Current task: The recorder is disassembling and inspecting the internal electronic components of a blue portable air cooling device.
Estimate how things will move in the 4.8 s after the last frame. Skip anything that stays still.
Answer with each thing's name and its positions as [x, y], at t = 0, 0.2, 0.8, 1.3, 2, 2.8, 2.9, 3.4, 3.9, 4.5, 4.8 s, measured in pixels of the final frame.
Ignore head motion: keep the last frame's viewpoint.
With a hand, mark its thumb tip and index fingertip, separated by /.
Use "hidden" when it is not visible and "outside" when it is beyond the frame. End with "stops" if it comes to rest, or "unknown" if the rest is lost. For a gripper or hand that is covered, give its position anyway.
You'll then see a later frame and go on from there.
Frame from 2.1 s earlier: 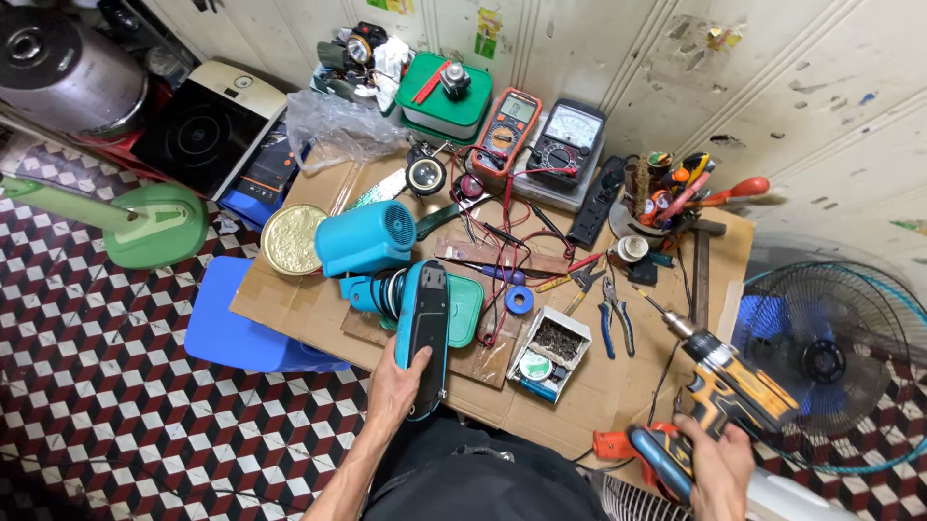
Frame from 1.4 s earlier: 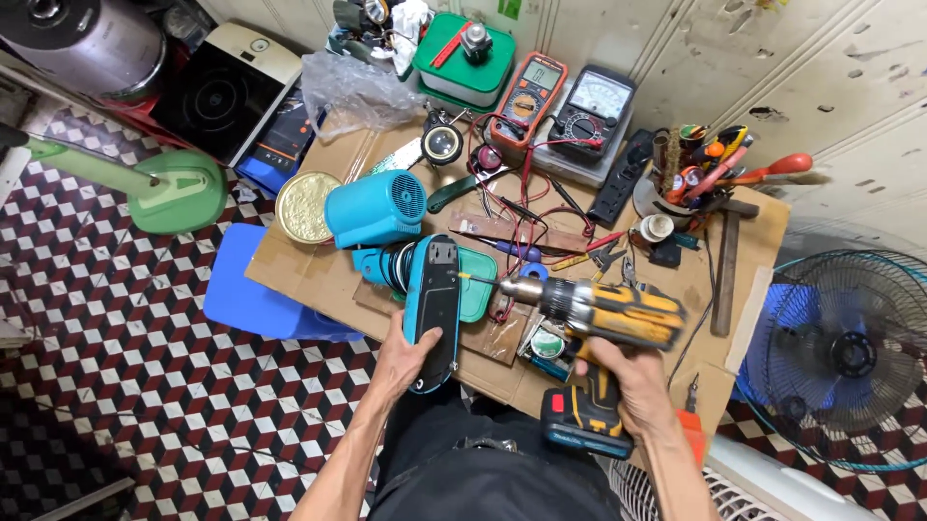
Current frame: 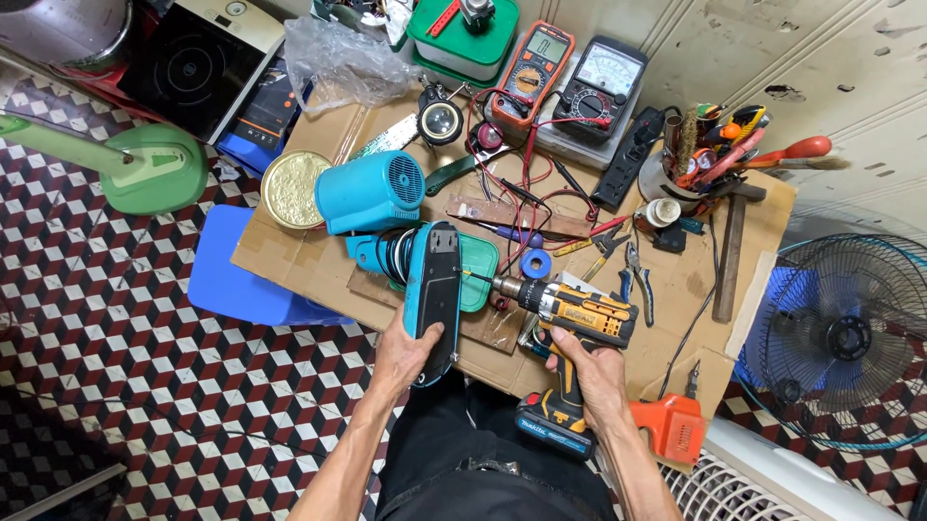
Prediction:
yellow and black cordless drill: [578, 329] [585, 313] [587, 314] [585, 321] [578, 326] [576, 318] [578, 308] [584, 311] [586, 312] [578, 298] [581, 296]
right hand: [556, 334]/[553, 323] [560, 328]/[551, 321] [560, 320]/[558, 321] [561, 325]/[556, 324] [552, 333]/[539, 322] [546, 332]/[539, 326] [549, 322]/[547, 325] [553, 324]/[549, 321] [558, 322]/[554, 325] [551, 304]/[543, 300] [554, 300]/[545, 298]

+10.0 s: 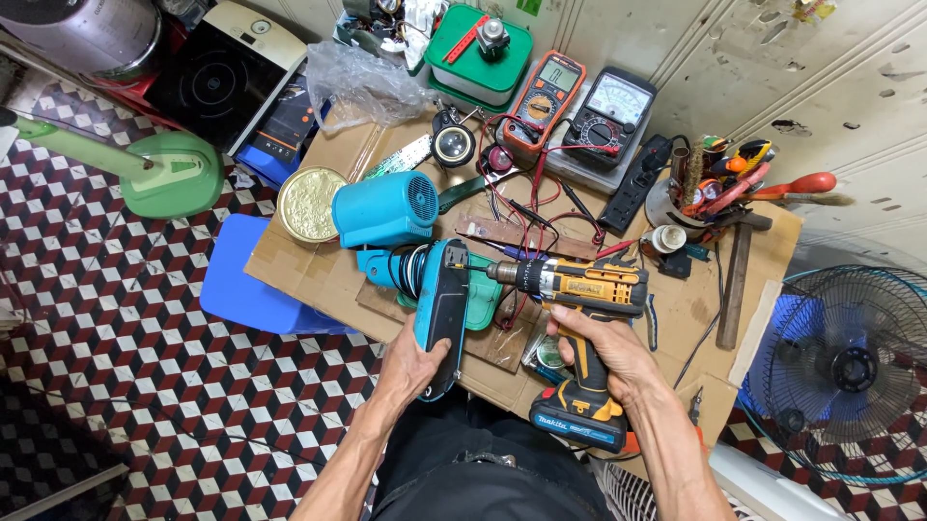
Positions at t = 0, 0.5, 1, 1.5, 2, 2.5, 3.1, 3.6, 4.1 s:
yellow and black cordless drill: [587, 302] [588, 301] [591, 305] [595, 310] [623, 345] [688, 407] [696, 406] [611, 418] [596, 449]
left hand: [446, 342]/[429, 316] [446, 342]/[433, 316] [446, 341]/[433, 315] [447, 340]/[434, 318] [445, 340]/[427, 312] [450, 334]/[429, 310] [451, 309]/[438, 311] [435, 313]/[451, 321] [424, 329]/[452, 324]
right hand: [557, 312]/[554, 319] [559, 312]/[554, 317] [562, 313]/[558, 317] [567, 317]/[561, 320] [606, 342]/[592, 334] [688, 387]/[664, 377] [683, 393]/[664, 386] [588, 423]/[573, 425] [575, 450]/[556, 441]

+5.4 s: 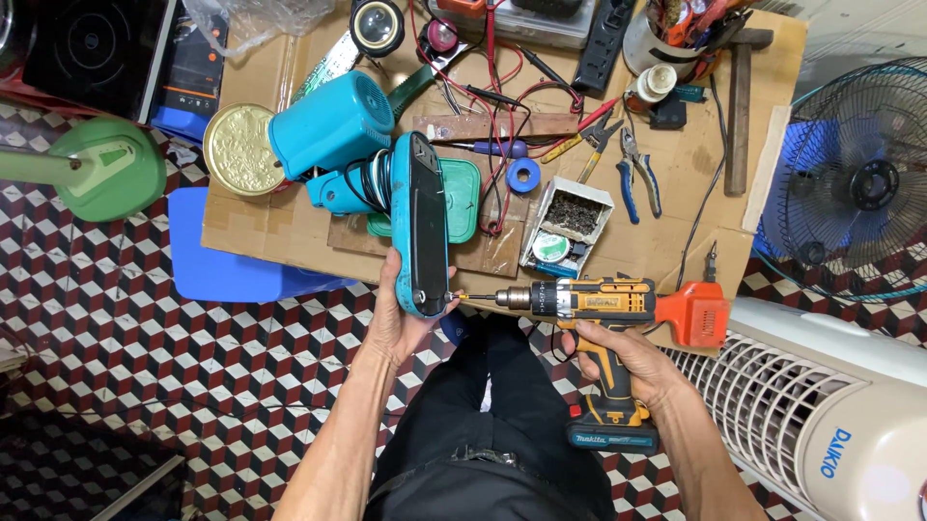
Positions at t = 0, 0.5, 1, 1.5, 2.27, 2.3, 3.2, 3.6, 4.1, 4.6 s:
blue portable air cooling device: [372, 184] [374, 180] [383, 182] [376, 184] [342, 217] [343, 217] [352, 209] [355, 198] stops
yellow and black cordless drill: [603, 318] [605, 323] [602, 321] [604, 320] [605, 305] [605, 305] [606, 299] [634, 312] [670, 318] [659, 305]
left hand: [385, 256]/[434, 250] [386, 255]/[433, 251] [387, 253]/[432, 246] [388, 254]/[430, 245] [381, 265]/[435, 255] [381, 268]/[435, 256] [418, 280]/[439, 281] [438, 278]/[447, 262] [455, 239]/[470, 233] [461, 322]/[447, 307]
right hand: [581, 325]/[569, 328] [584, 329]/[569, 332] [573, 334]/[557, 346] [578, 327]/[570, 334] [588, 312]/[576, 317] [588, 311]/[577, 316] [584, 317]/[579, 329] [612, 328]/[594, 328] [645, 331]/[626, 322] [631, 324]/[611, 308]

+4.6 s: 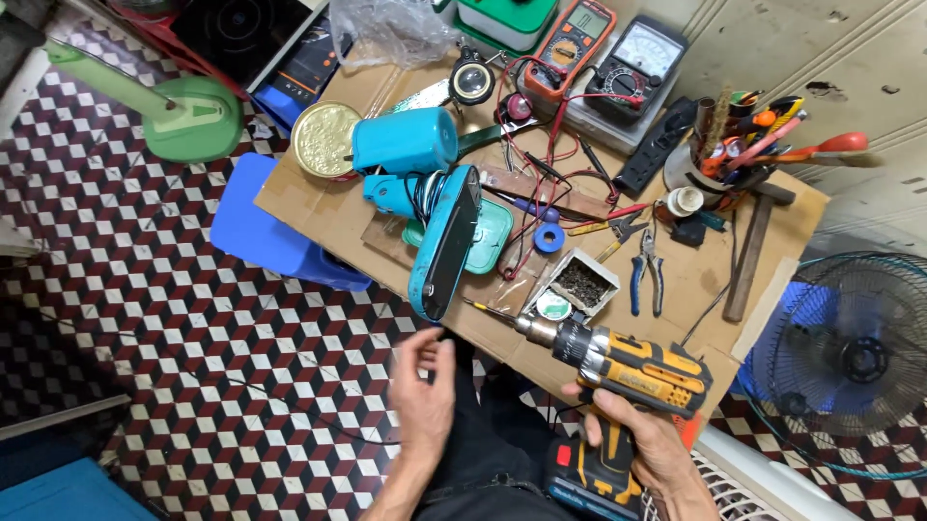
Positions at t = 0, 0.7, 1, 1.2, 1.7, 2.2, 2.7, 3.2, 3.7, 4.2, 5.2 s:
blue portable air cooling device: [423, 195] [399, 205] [400, 203] [399, 203] [403, 201] [401, 208] [405, 204] [414, 198] [406, 192] [406, 192] [405, 203]
yellow and black cordless drill: [629, 385] [570, 361] [565, 359] [564, 358] [570, 354] [571, 356] [576, 355] [598, 363] [672, 393] [714, 378] [663, 315]
small silver screw fitting: [429, 289] [429, 289] [429, 289] [429, 289] [429, 289] [412, 303] [418, 300] [444, 297] [459, 258] [468, 233] [476, 234]
left hand: [449, 344]/[440, 329] [414, 307]/[392, 277] [414, 307]/[392, 269] [415, 308]/[394, 270] [414, 308]/[396, 269] [414, 313]/[411, 287] [417, 311]/[416, 286] [435, 301]/[435, 287] [501, 281]/[499, 272] [478, 234]/[463, 225] [430, 247]/[418, 238]
right hand: [600, 394]/[586, 377] [545, 373]/[532, 361] [538, 371]/[526, 356] [534, 372]/[525, 357] [538, 364]/[532, 366] [542, 367]/[535, 364] [545, 365]/[538, 365] [568, 375]/[551, 366] [645, 389]/[627, 376] [706, 362]/[673, 353] [511, 261]/[514, 252]

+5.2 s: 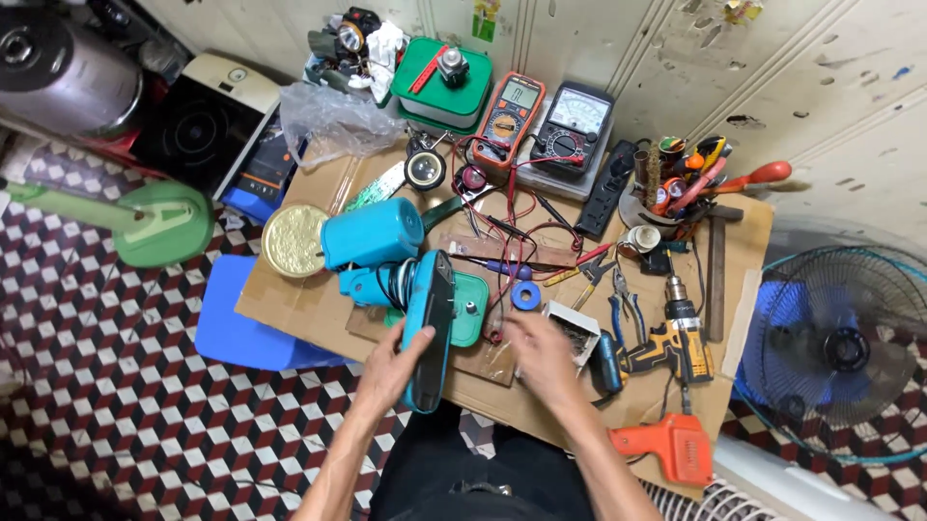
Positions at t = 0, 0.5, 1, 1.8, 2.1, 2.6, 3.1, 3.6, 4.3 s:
blue portable air cooling device: [395, 285] [380, 286] [386, 287] [379, 290] [383, 290] [382, 291] [380, 291] [384, 295] [375, 289]
left hand: [428, 332]/[414, 320] [415, 352]/[404, 324] [415, 356]/[403, 325] [410, 361]/[399, 328] [411, 362]/[399, 329] [409, 362]/[397, 330] [408, 362]/[396, 330] [398, 364]/[390, 331] [422, 292]/[414, 250]
right hand: [508, 329]/[510, 316] [447, 308]/[444, 299] [447, 304]/[444, 294] [458, 296]/[457, 292] [442, 285]/[446, 287] [456, 297]/[456, 294] [418, 279]/[424, 294] [429, 299]/[437, 297] [434, 290]/[432, 283]

